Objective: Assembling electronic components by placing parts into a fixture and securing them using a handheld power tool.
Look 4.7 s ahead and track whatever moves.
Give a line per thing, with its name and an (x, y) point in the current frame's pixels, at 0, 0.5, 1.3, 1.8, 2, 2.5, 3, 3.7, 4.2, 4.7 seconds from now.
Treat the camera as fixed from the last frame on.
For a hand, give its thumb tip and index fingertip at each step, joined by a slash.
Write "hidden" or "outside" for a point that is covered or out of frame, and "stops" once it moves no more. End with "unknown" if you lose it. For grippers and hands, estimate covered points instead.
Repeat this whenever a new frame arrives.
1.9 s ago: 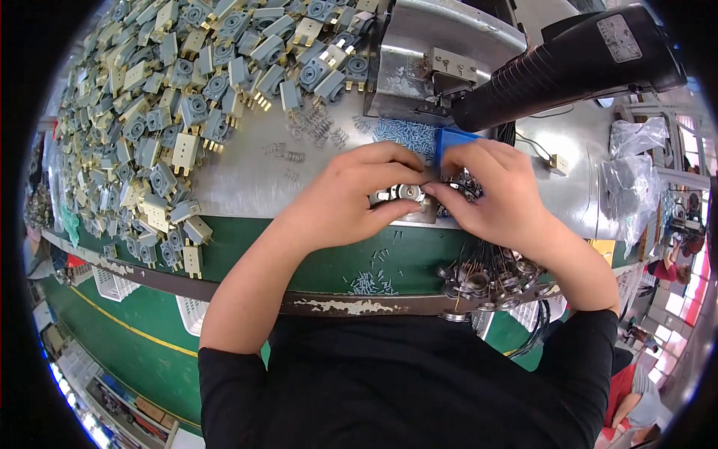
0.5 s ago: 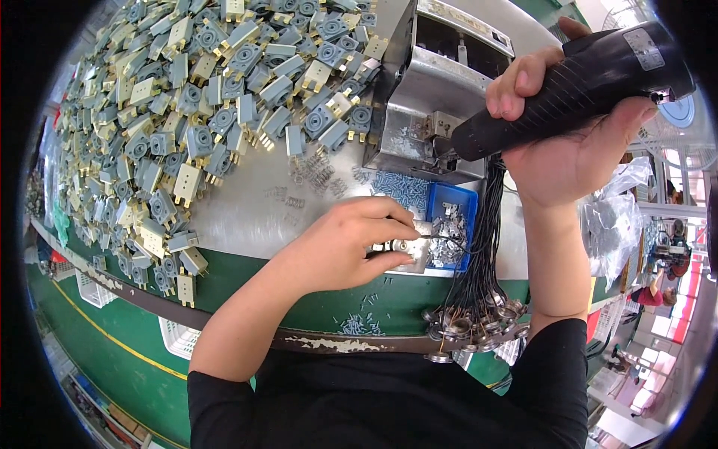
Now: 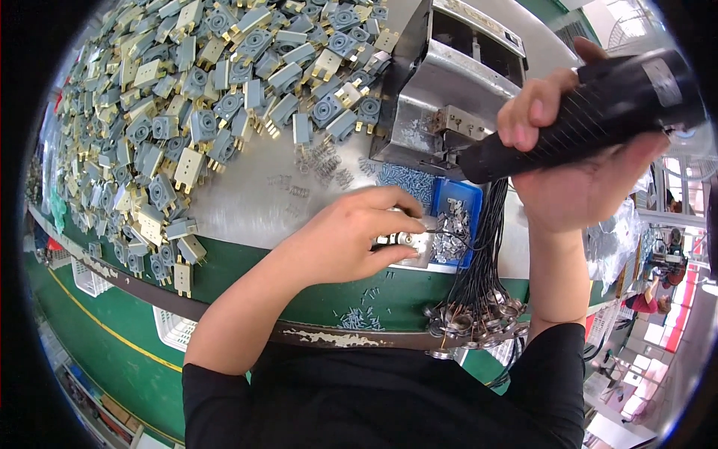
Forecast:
black electric screwdriver: (583, 116) (553, 168) (549, 180) (570, 171) (577, 180) (547, 202) (538, 223) (520, 240) (506, 247) (498, 260)
right hand: (672, 156)/(553, 27) (667, 274)/(538, 52) (662, 286)/(532, 64) (657, 258)/(509, 70) (671, 245)/(552, 75) (658, 281)/(509, 83) (641, 313)/(507, 83) (609, 376)/(523, 100) (595, 376)/(500, 110) (583, 387)/(483, 145)

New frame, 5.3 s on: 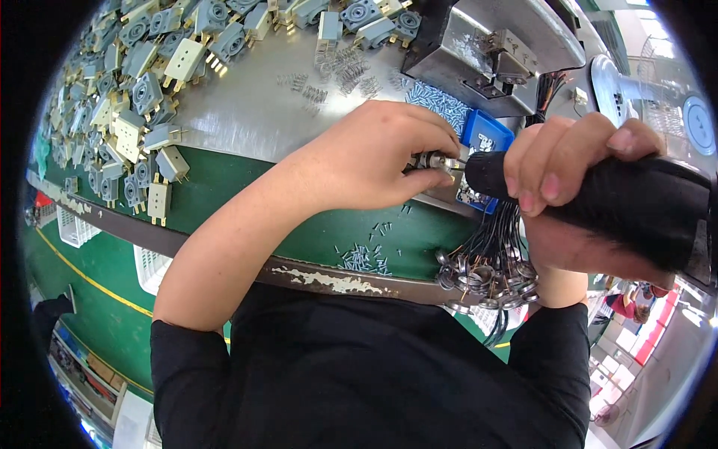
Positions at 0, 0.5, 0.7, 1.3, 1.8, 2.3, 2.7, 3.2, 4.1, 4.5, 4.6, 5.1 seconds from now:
black electric screwdriver: (597, 200) (638, 145) (635, 137) (640, 138) (639, 160) (635, 167) (614, 153) (601, 157) (579, 164) (632, 88) (610, 78) (634, 94)
grey and cream thermostat housing: (422, 161) (419, 164) (418, 163) (418, 165) (415, 156) (411, 159) (422, 163) (423, 165) (423, 163) (433, 175) (425, 191) (415, 187)
metal sensor disc with black lead: (438, 161) (435, 166) (435, 166) (436, 167) (449, 156) (438, 162) (441, 164) (438, 166) (437, 164) (445, 174) (443, 191) (439, 187)
left hand: (433, 180)/(451, 153) (439, 182)/(450, 159) (437, 181)/(451, 159) (438, 185)/(451, 154) (444, 172)/(451, 155) (447, 176)/(457, 154) (438, 187)/(446, 156) (435, 185)/(440, 158) (437, 184)/(442, 156) (434, 187)/(457, 158) (439, 201)/(460, 175) (436, 203)/(442, 180)

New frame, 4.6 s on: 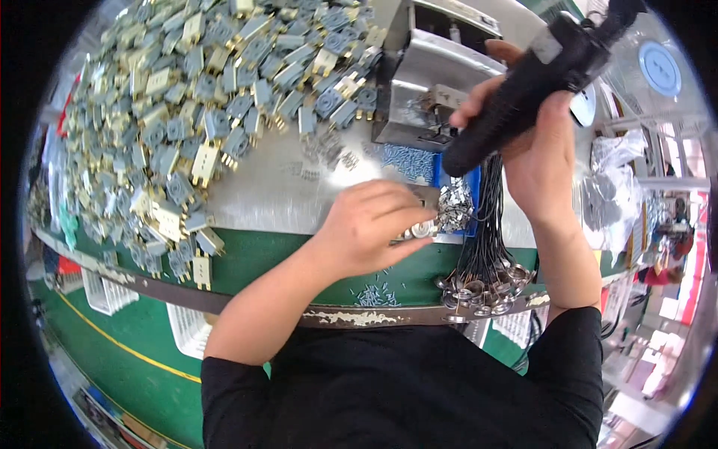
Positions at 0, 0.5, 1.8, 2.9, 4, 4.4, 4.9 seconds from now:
black electric screwdriver: (522, 95) (544, 99) stops
grey and cream thermostat housing: (409, 232) (402, 231) (535, 98) (576, 119) hidden hidden hidden
metal sensor disc with black lead: (424, 229) (419, 226) (544, 104) (582, 128) hidden hidden hidden
metal sensor disc with black lead: hidden hidden hidden hidden (404, 215) (410, 228) (423, 247)
left hand: (422, 237)/(431, 214) (420, 239)/(419, 221) (433, 300)/(442, 260) (408, 250)/(396, 254) (395, 206)/(422, 206) (404, 239)/(422, 218) (418, 263)/(424, 245)
right hand: (575, 92)/(486, 48) (454, 231)/(461, 186) (554, 102)/(555, 110) (429, 251)/(418, 229) (440, 215)/(433, 206) (430, 232)/(442, 221) (423, 242)/(441, 231)

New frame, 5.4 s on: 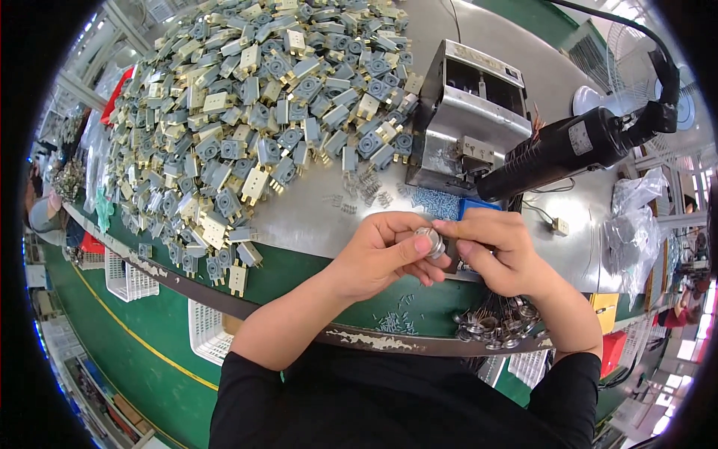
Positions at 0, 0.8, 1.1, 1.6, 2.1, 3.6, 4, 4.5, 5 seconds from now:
metal sensor disc with black lead: (427, 241) (422, 221) (417, 212) (431, 237) (423, 277) (573, 261) (573, 264) (565, 269) (511, 266)
grey and cream thermostat housing: hidden hidden hidden hidden (339, 157) (434, 253) (435, 248) stops
left hand: (421, 236)/(439, 231) (421, 221)/(430, 212) (420, 220)/(420, 203) (398, 198)/(393, 184) (349, 161)/(332, 149) (430, 267)/(439, 239) (430, 263)/(437, 245) (382, 210)/(382, 193) (394, 222)/(401, 210)
right hand: (465, 247)/(438, 225) (455, 231)/(434, 211) (448, 233)/(431, 210) (464, 253)/(451, 221) (478, 254)/(481, 243) (513, 231)/(504, 224) (512, 233)/(504, 226) (506, 239)/(500, 234) (507, 256)/(491, 243)

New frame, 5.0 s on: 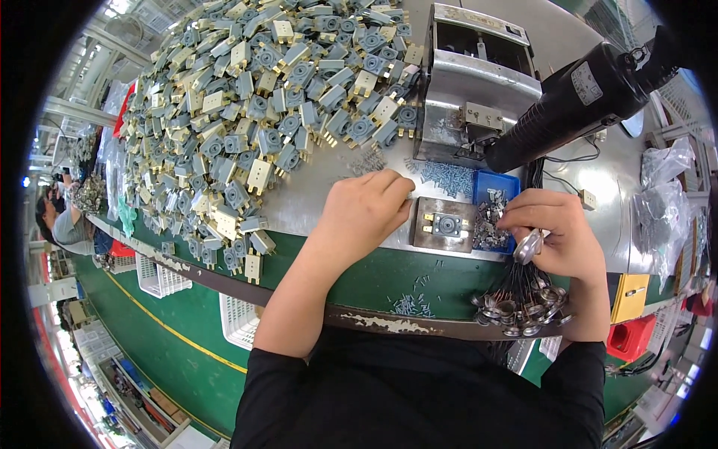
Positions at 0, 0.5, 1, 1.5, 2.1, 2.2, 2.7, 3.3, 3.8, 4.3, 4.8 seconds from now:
metal sensor disc with black lead: (528, 246) (444, 202) (449, 196) (452, 186) (420, 187) (422, 188) (489, 230) (510, 213) (492, 210) (461, 213) (457, 229)
left hand: (403, 201)/(408, 188) (441, 223)/(438, 199) (431, 215)/(438, 194) (437, 197)/(450, 210) (406, 196)/(406, 177) (403, 188)/(405, 173) (356, 175)/(377, 142) (424, 201)/(438, 181) (452, 237)/(455, 218) (444, 243)/(444, 208) (454, 242)/(456, 215)
right hand: (525, 235)/(506, 220) (458, 234)/(455, 208) (460, 211)/(454, 191) (454, 210)/(452, 194) (445, 201)/(448, 189) (444, 204)/(448, 192) (512, 218)/(500, 243) (541, 223)/(512, 235) (513, 228)/(499, 228) (488, 220)/(480, 214) (482, 230)/(474, 220)

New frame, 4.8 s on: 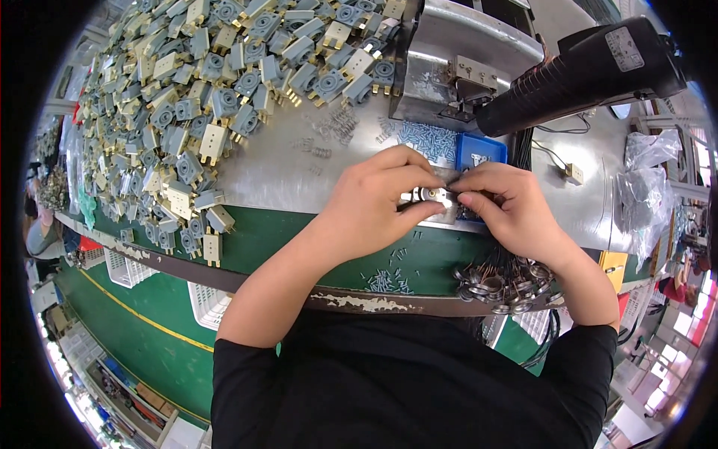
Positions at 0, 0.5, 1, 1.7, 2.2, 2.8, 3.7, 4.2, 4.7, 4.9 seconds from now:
black electric screwdriver: (578, 76) (578, 76) (578, 76) (578, 76) (578, 76) (578, 76) (586, 34) (585, 30) (578, 164) (564, 168)
right hand: (465, 199)/(457, 188) (466, 203)/(454, 194) (470, 193)/(455, 187) (468, 189)/(466, 175) (458, 186)/(459, 170) (663, 155)/(659, 92) (678, 90)/outside (679, 85)/outside (693, 227)/(547, 2) (675, 258)/(548, 22)

